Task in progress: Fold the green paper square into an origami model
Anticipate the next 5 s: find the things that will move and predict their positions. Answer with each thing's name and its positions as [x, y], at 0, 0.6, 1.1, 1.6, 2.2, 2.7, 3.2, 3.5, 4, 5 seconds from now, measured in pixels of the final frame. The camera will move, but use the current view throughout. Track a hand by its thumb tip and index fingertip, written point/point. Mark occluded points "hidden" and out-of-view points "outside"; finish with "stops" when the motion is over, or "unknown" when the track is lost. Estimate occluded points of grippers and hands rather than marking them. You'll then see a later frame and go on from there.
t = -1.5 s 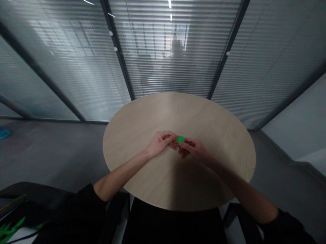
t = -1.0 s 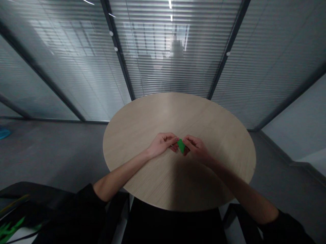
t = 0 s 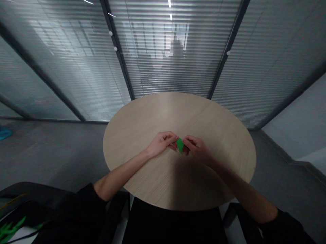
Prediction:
left hand: [180, 137]/[178, 142] [184, 145]/[181, 148] [184, 146]/[181, 149] [181, 138]/[178, 145] [179, 135]/[176, 142] [178, 137]/[181, 137] [179, 136]/[178, 138] [177, 136]/[177, 138] [180, 142]/[179, 140] [180, 141]/[179, 135]
right hand: [182, 140]/[183, 149] [183, 137]/[185, 146] [183, 137]/[184, 146] [182, 138]/[183, 147] [182, 138]/[182, 146] [182, 139]/[180, 147] [184, 136]/[180, 146] [180, 145]/[178, 145] [181, 138]/[181, 145] [184, 135]/[180, 142]

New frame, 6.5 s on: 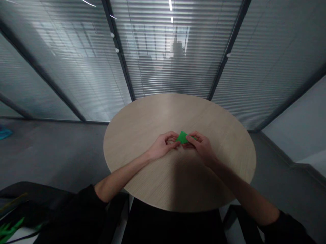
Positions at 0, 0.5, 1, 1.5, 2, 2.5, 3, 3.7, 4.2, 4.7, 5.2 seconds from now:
left hand: [182, 143]/[181, 140] [180, 138]/[179, 137] [178, 137]/[179, 136] [179, 139]/[180, 136] [180, 144]/[178, 135] [182, 143]/[180, 138] [177, 137]/[177, 136] [176, 140]/[179, 138] [175, 135]/[173, 136] [175, 136]/[176, 135] [178, 140]/[180, 139]
right hand: [185, 136]/[187, 138] [180, 144]/[182, 138] [179, 147]/[180, 138] [184, 140]/[184, 137] [185, 137]/[184, 137] [184, 137]/[183, 139] [179, 143]/[181, 138] [185, 140]/[185, 137] [187, 142]/[185, 141] [185, 140]/[185, 137] [185, 140]/[183, 138]

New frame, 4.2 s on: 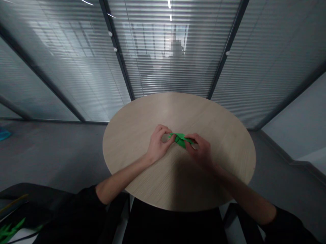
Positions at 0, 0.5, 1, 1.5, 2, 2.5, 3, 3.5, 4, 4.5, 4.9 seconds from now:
green origami paper: [181, 140] [182, 136] [182, 137] [184, 135] stops
left hand: [174, 135]/[172, 135] [174, 136]/[175, 134] [177, 140]/[179, 138] [179, 140]/[179, 138] [181, 140]/[179, 139] [181, 140]/[177, 139] [180, 140]/[178, 139] [181, 140]/[177, 138] [181, 141]/[177, 138] [183, 141]/[185, 138] [182, 141]/[184, 140]

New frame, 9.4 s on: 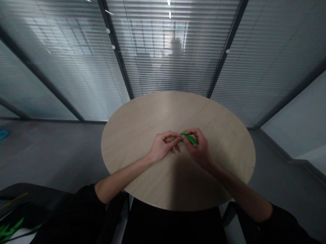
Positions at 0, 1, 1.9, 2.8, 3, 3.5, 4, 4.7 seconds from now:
right hand: [184, 137]/[187, 135] [182, 137]/[185, 134] [181, 138]/[185, 132] [181, 137]/[185, 132] [182, 137]/[185, 132] [182, 140]/[182, 131] [182, 140]/[179, 137] [182, 139]/[181, 140]

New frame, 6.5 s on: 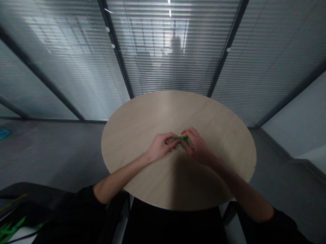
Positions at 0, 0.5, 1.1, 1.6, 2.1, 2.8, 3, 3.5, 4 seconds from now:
green origami paper: [182, 140] [181, 140] [179, 135] [178, 140] [177, 140] [175, 141] [174, 141] [172, 140] [173, 138]
left hand: [180, 141]/[181, 141] [179, 142]/[178, 142] [177, 141]/[177, 129] [179, 145]/[182, 129] [177, 144]/[181, 138] [181, 143]/[181, 139] [182, 142]/[180, 139] [181, 142]/[181, 140] [179, 141]/[179, 137]

